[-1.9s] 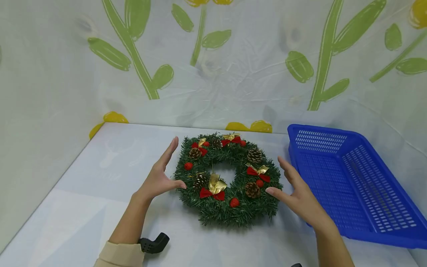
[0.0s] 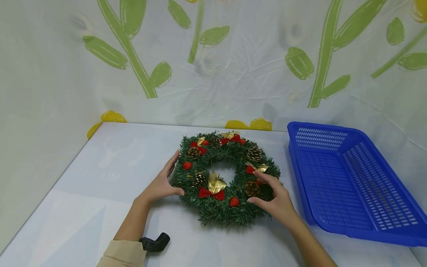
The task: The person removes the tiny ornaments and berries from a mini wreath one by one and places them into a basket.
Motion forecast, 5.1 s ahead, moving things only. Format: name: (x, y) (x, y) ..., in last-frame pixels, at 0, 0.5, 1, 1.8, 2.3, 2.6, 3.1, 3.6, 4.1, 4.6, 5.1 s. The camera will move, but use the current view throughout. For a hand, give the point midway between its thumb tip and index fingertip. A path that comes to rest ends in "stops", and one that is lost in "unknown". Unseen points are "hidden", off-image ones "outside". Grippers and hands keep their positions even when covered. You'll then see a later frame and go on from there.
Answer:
brown pine cone: (252, 189) (252, 189) (252, 189) (252, 190) (256, 185) (258, 183) (261, 180) (265, 174) (279, 170) (297, 163) (321, 158)
right hand: (251, 187) (252, 188) (249, 192) (249, 192) (255, 188) (257, 185) (262, 181) (266, 176) (283, 171) (302, 163) (328, 155)

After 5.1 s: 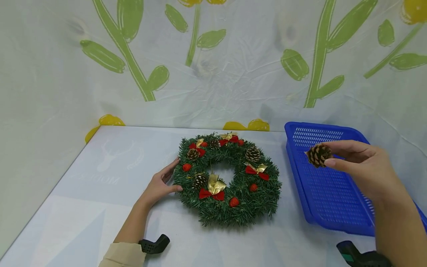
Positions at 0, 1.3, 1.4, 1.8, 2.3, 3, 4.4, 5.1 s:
brown pine cone: (319, 156) (324, 137) (324, 137) (322, 137) (313, 138) (308, 142) (301, 152) (300, 152)
right hand: (325, 153) (330, 136) (330, 136) (327, 136) (315, 135) (310, 142) (305, 149) (309, 137)

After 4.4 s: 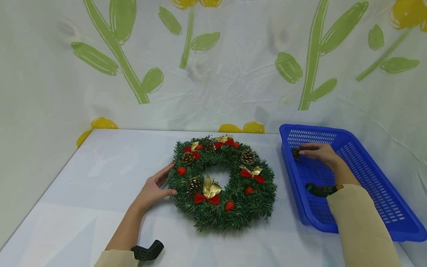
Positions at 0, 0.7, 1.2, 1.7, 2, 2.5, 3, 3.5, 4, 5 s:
right hand: (300, 150) (304, 139) (302, 131) (297, 126) (291, 126) (279, 127) (268, 129) (257, 134) (248, 141) (245, 155)

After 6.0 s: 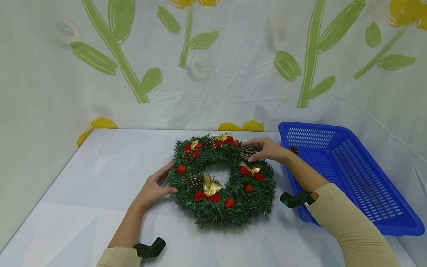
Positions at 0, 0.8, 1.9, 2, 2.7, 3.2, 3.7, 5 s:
gold-tipped pine cone: (248, 152) (248, 146) (249, 144) (250, 143) (260, 137) (271, 132) (284, 132) (311, 134)
right hand: (244, 153) (245, 147) (248, 143) (249, 143) (258, 137) (268, 132) (283, 131) (309, 132)

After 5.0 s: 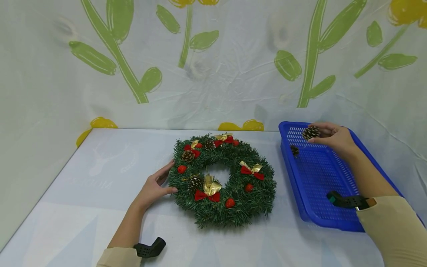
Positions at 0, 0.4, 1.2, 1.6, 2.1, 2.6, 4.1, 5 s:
gold-tipped pine cone: (312, 133) (311, 137) (312, 147) (311, 150) (309, 151) stops
right hand: (309, 132) (310, 136) (309, 146) (309, 150) (307, 150) (307, 142) (294, 125) (269, 122)

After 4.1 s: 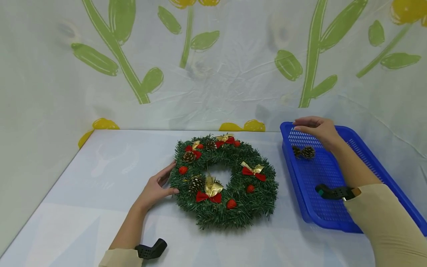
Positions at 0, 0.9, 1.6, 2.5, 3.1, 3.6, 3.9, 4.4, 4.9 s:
small red berry ball: (237, 143) (237, 143) (237, 143) (237, 143) (238, 144) (240, 142) (244, 138) (252, 137) (266, 130)
right hand: (295, 125) (270, 122) (251, 131) (237, 141) (236, 145) (238, 144) (242, 140) (251, 138) (265, 132)

